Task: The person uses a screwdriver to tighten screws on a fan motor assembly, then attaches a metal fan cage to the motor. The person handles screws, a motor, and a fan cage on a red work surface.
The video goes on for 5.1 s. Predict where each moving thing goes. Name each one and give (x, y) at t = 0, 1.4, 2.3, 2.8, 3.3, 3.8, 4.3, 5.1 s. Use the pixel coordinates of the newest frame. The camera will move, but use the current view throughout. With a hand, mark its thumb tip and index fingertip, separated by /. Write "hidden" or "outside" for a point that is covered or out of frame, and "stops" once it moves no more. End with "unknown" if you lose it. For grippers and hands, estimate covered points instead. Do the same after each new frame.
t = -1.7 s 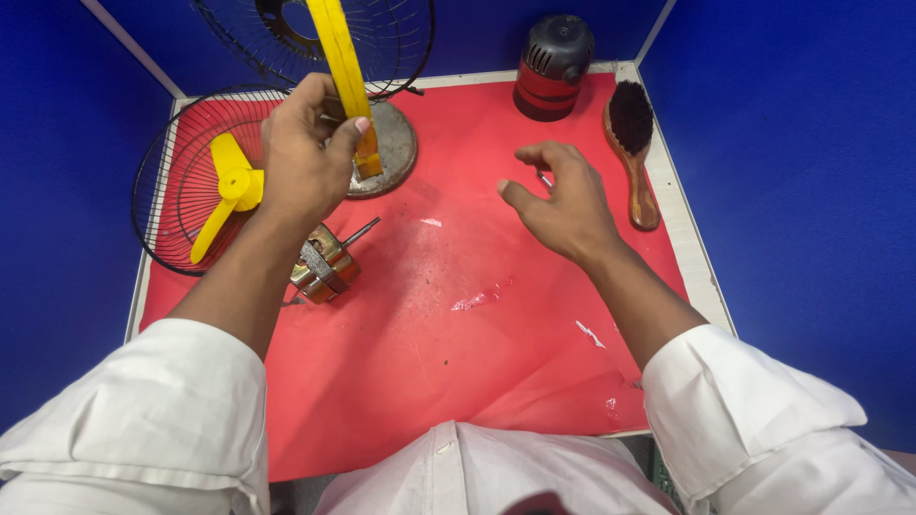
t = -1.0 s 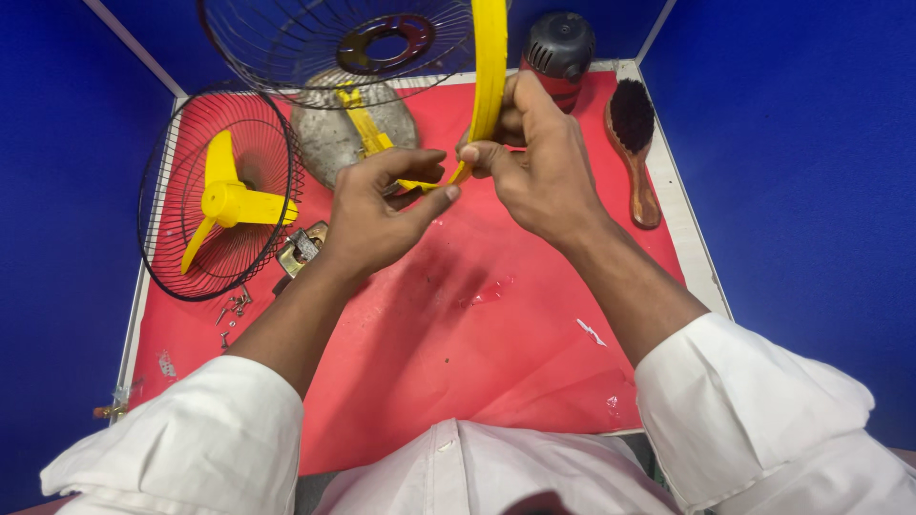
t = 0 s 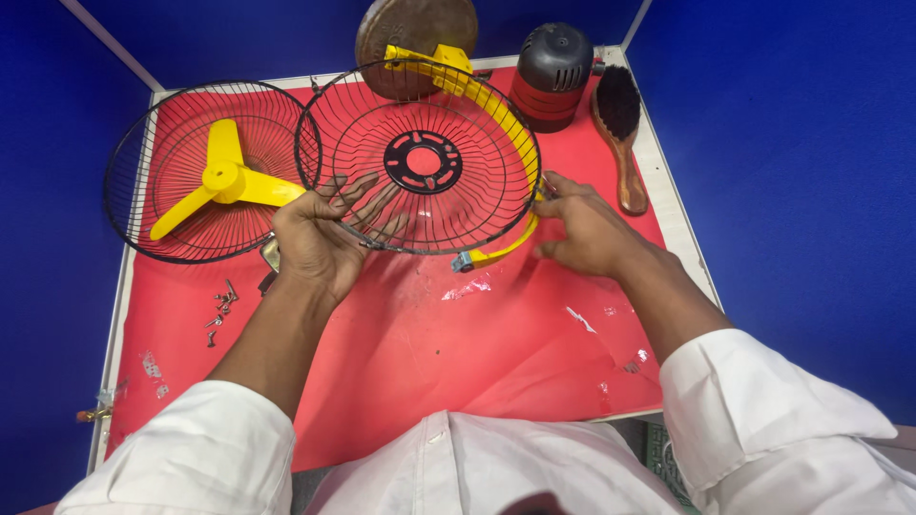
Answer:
black wire fan cage on yellow stand with round base: (422, 160) (444, 189) (435, 180) (412, 171) (405, 179) (394, 205) (397, 206) (430, 194)
metal fan motor: (282, 252) (320, 243) (385, 215) (387, 216) (395, 215) (392, 220) (394, 220) (412, 209)
left hand: (333, 206)/(345, 176) (350, 272)/(304, 217) (416, 232)/(374, 199) (413, 226)/(367, 195) (422, 238)/(375, 200) (426, 238)/(372, 207) (426, 238)/(374, 202) (427, 244)/(384, 201)
right hand: (551, 249)/(532, 210) (458, 282)/(437, 267) (460, 265)/(435, 246) (445, 266)/(406, 244) (437, 293)/(417, 286) (405, 338)/(395, 307) (538, 217)/(527, 245) (528, 239)/(555, 200)

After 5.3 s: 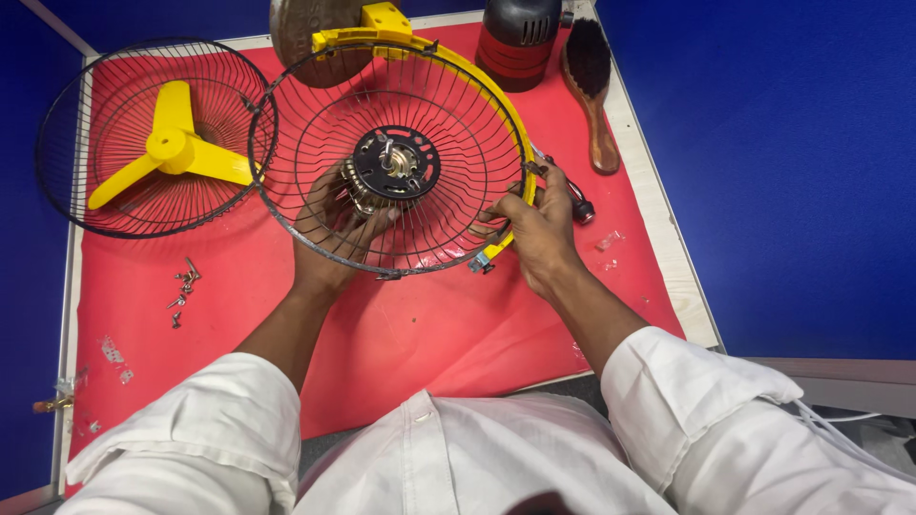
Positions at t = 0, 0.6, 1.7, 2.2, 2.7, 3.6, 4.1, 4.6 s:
black wire fan cage on yellow stand with round base: (395, 159) (378, 169) (373, 166) (375, 169) (377, 170) (367, 163) stops
left hand: (393, 216)/(355, 162) (384, 219)/(366, 177) (385, 219)/(344, 173) (388, 219)/(346, 171) (387, 223)/(345, 176) stops
right hand: (500, 204)/(526, 161) (491, 207)/(518, 165) (470, 209)/(498, 153) (474, 219)/(497, 167) (468, 223)/(499, 172) (461, 219)/(505, 111) (380, 250)/(366, 178) (387, 255)/(379, 190)

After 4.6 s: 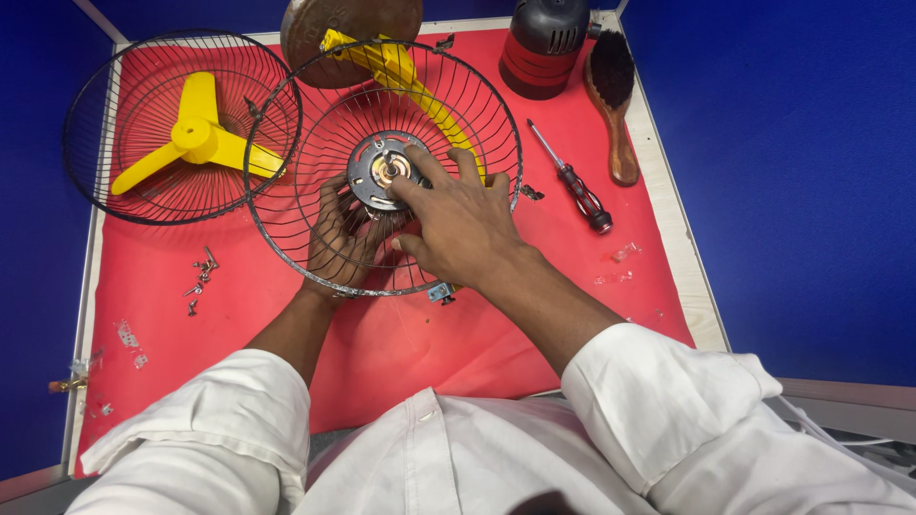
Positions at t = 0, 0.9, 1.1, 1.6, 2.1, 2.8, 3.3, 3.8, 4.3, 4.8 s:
left hand: (400, 220)/(359, 177) (399, 222)/(359, 176) (400, 223)/(360, 177) (399, 221)/(355, 173) (405, 223)/(367, 168) (404, 219)/(368, 169) (404, 223)/(363, 171) (403, 224)/(366, 171) (406, 222)/(371, 168) (395, 239)/(350, 184)
right hand: (402, 254)/(397, 190) (412, 257)/(420, 154) (412, 258)/(421, 154) (409, 259)/(420, 157) (408, 257)/(412, 161) (408, 257)/(412, 167) (408, 254)/(422, 160) stops

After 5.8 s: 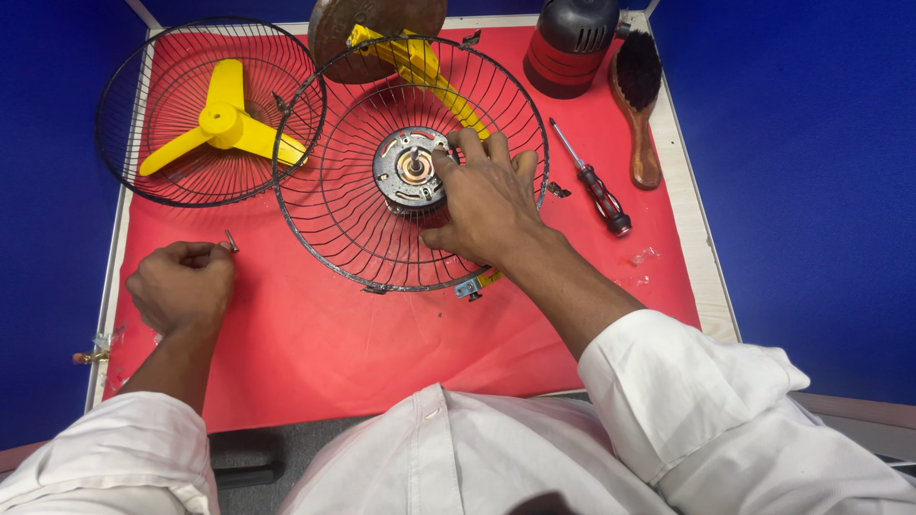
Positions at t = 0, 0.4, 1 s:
left hand: (218, 250)/(206, 251) (215, 243)/(207, 251) (294, 72)/(293, 68)

